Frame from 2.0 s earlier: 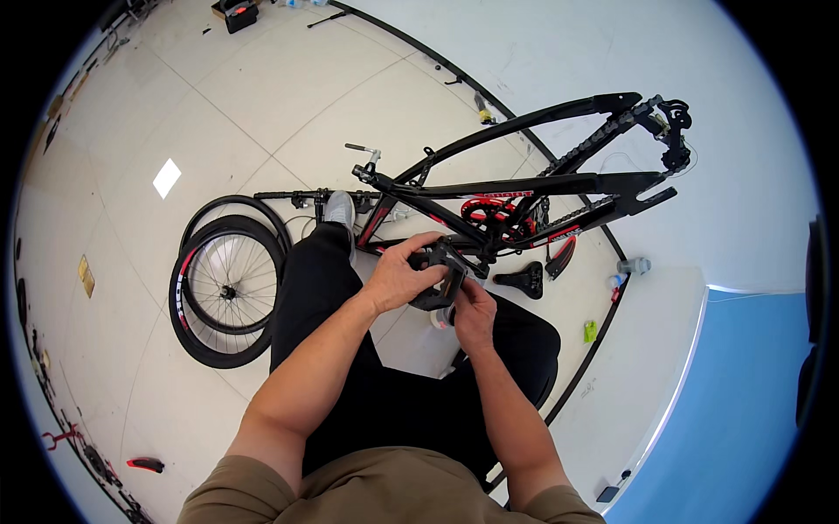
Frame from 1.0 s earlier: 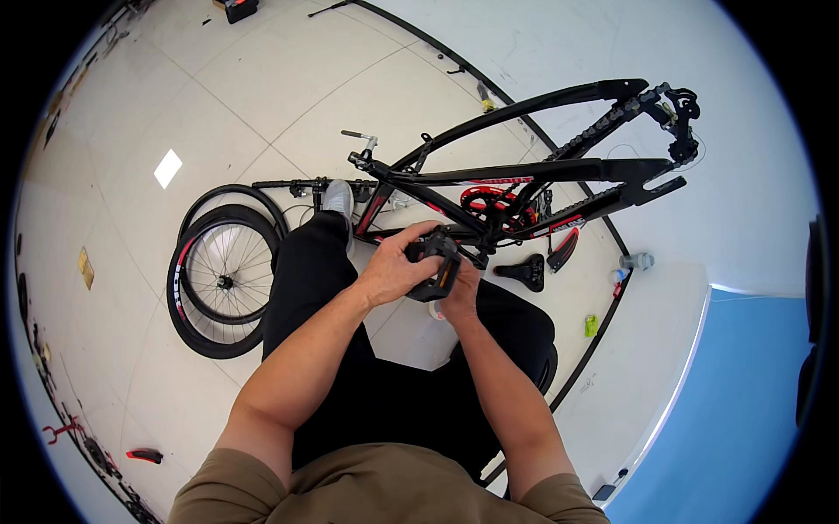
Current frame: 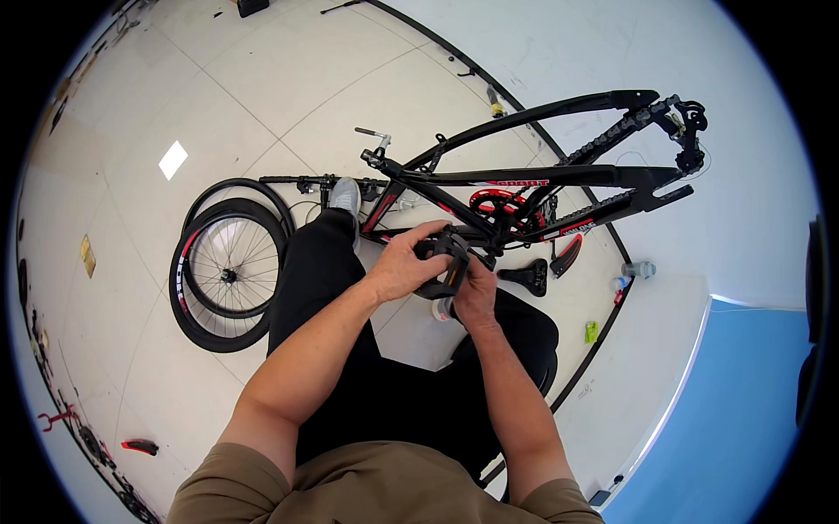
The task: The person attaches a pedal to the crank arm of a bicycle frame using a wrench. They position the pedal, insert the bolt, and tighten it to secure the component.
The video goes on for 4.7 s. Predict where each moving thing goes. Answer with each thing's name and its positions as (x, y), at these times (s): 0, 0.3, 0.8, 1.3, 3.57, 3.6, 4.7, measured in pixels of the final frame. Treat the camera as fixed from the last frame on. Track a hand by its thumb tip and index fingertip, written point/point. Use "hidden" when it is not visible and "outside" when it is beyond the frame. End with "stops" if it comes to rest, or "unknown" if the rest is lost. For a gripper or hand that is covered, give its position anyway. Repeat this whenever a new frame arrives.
right hand: (453, 264)/(449, 250) (477, 266)/(473, 252) (488, 259)/(491, 259) (476, 274)/(475, 263) (458, 263)/(456, 260) (458, 263)/(457, 260) (474, 275)/(471, 268)

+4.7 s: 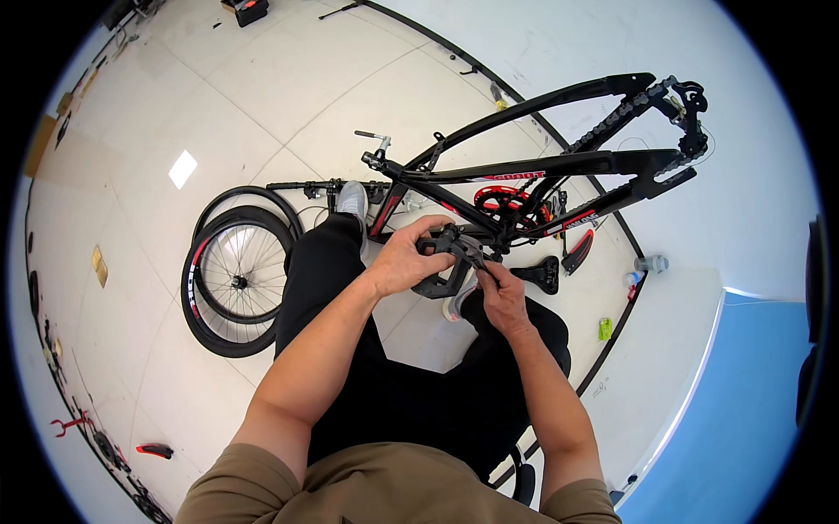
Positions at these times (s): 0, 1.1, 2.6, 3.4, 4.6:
left hand: (451, 261)/(453, 227) (449, 262)/(454, 227) (451, 258)/(455, 223) (449, 260)/(454, 226) (424, 255)/(434, 220)
right hand: (480, 274)/(477, 267) (469, 267)/(465, 258) (502, 268)/(507, 268) (476, 290)/(473, 283) (373, 263)/(385, 236)

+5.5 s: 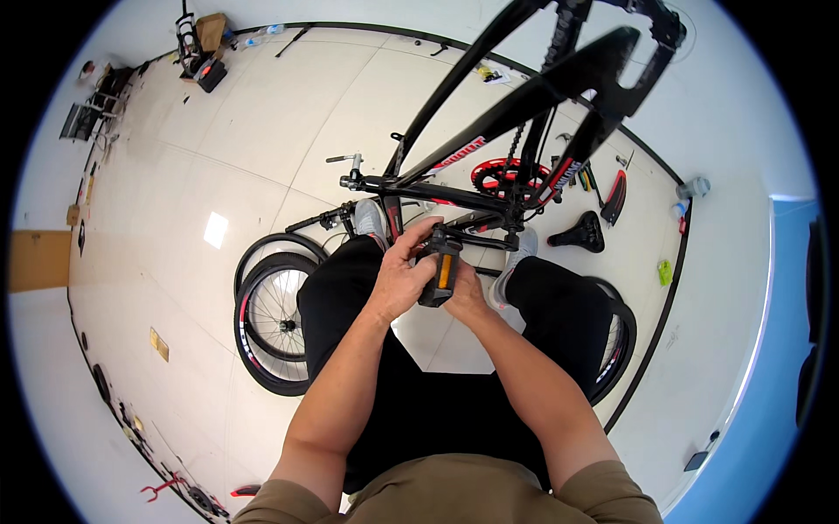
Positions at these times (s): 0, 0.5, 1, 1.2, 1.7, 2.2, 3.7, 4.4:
black pedal with orange reflector: (439, 269) (447, 268) (453, 268) (454, 268) (456, 264) (457, 265) (457, 266) (462, 262)
metal adjustable wrench: hidden (487, 244) (481, 237) (485, 238) (499, 237) (489, 233) (488, 236) (453, 219)
black and red bicycle frame: (489, 141) (490, 144) (489, 148) (489, 146) (496, 143) (495, 142) (495, 142) (508, 141)
left hand: (438, 262)/(442, 221) (446, 260)/(448, 220) (450, 262)/(447, 219) (451, 261)/(449, 219) (450, 258)/(447, 217) (455, 259)/(451, 218) stops
right hand: (429, 268)/(434, 256) (491, 260)/(485, 256) (490, 250)/(492, 249) (505, 254)/(506, 253) (534, 250)/(535, 239) (529, 238)/(531, 234) (524, 244)/(517, 240) (507, 210)/(498, 210)

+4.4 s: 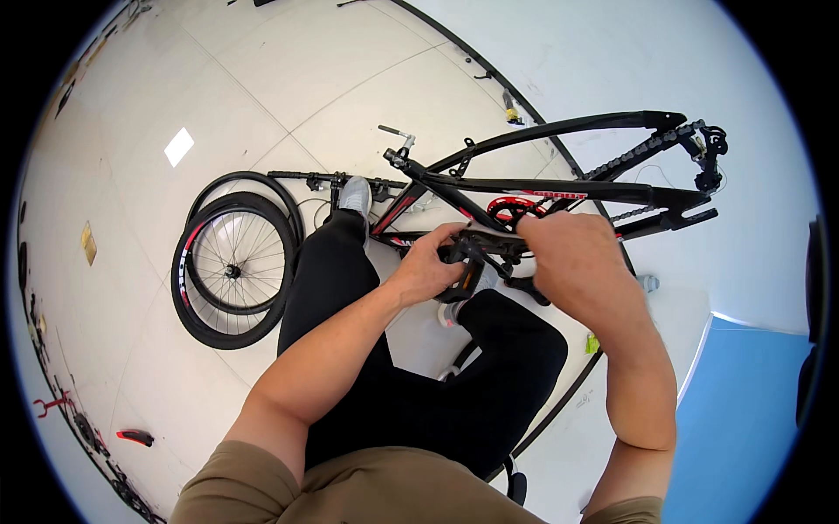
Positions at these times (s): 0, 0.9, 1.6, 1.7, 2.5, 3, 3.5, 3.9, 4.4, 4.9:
black pedal with orange reflector: (460, 271) (448, 272) (439, 276) stops
metal adjustable wrench: (498, 234) (449, 301) hidden hidden hidden hidden hidden hidden hidden hidden
black and red bicycle frame: (553, 193) (539, 189) (538, 190) (536, 188) (530, 177) stops
left hand: (461, 265)/(465, 227) (451, 265)/(457, 227) (449, 265)/(438, 234) (445, 265)/(428, 244) (449, 260)/(449, 259) (445, 257)/(450, 261) (442, 253)/(451, 263) stops
right hand: (547, 246)/(539, 243) (441, 298)/(437, 287) (429, 260)/(426, 250) (418, 262)/(412, 254) (427, 247)/(406, 239) (441, 247)/(398, 240) (430, 248)/(413, 238) (443, 241)/(420, 233) (440, 247)/(410, 235) (428, 249)/(412, 235)

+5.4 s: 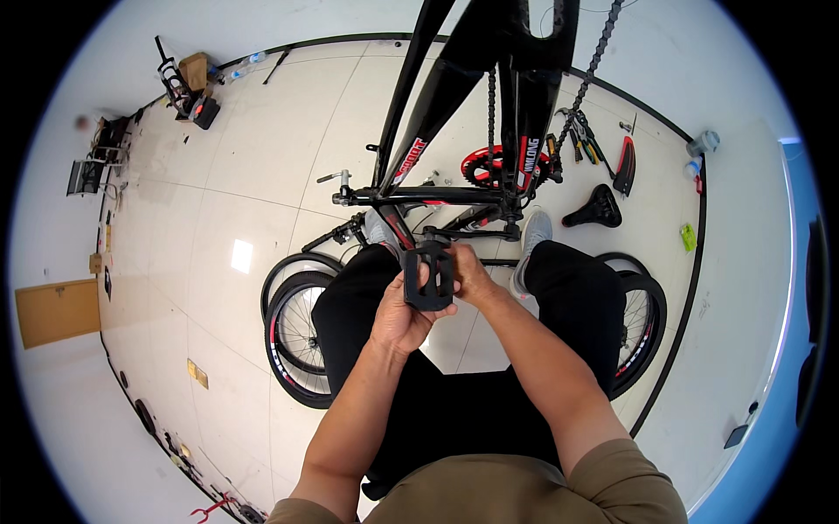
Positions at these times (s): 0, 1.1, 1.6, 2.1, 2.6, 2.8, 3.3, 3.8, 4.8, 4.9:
black pedal with orange reflector: (429, 278) (423, 276) (422, 277) (428, 274) (438, 263) (448, 260) (461, 257) (464, 256) (470, 246) (469, 246)
metal adjustable wrench: hidden (446, 252) (446, 256) (467, 257) (492, 258) (501, 242) (456, 225) (414, 235) (430, 223) (430, 223)
black and red bicycle frame: (467, 131) (463, 136) (464, 137) (460, 135) (471, 125) (483, 118) (495, 117) stops
left hand: (421, 264)/(436, 262) (425, 266)/(421, 269) (423, 266)/(419, 267) (428, 263)/(425, 257) (435, 260)/(431, 235) (445, 258)/(439, 233) (458, 258)/(447, 230) (458, 255)/(449, 229) (464, 256)/(456, 225) (465, 256)/(456, 224)
right hand: (430, 265)/(426, 256) (456, 265)/(448, 265) (464, 268)/(450, 263) (454, 265)/(452, 262) (511, 271)/(515, 271) (530, 259)/(534, 255) (498, 226)/(501, 223) (447, 244)/(451, 237) (463, 217)/(463, 215) (464, 216)/(463, 215)

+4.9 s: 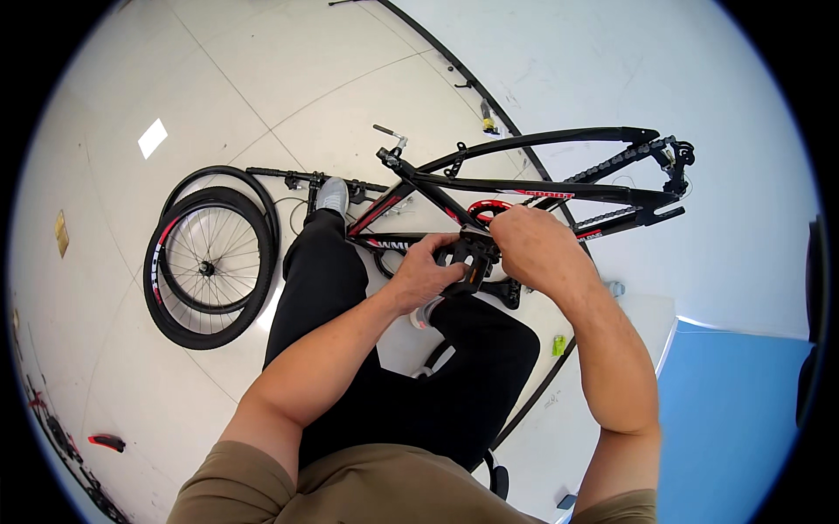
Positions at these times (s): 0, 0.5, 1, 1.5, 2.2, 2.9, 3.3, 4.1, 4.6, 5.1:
black pedal with orange reflector: (468, 263) (444, 264) (423, 260) (423, 255) (444, 257) (442, 263) (441, 260) (458, 261) stops
metal adjustable wrench: (481, 232) (473, 255) (485, 278) (469, 275) (462, 271) stops
black and red bicycle frame: (540, 193) (537, 189) (514, 182) (490, 169) (483, 155) (483, 154) (482, 156) (492, 157) stops
left hand: (467, 268)/(461, 242) (447, 264)/(442, 237) (423, 258)/(429, 233) (427, 252)/(440, 232) (453, 234)/(457, 243) (461, 222)/(460, 236) (466, 227)/(458, 236) (478, 225)/(468, 230) (481, 235)/(469, 243) (475, 269)/(456, 230)
right hand: (515, 244)/(510, 243) (481, 274)/(480, 265) (469, 272)/(459, 284) (486, 248)/(468, 259) (460, 248)/(461, 257) stops

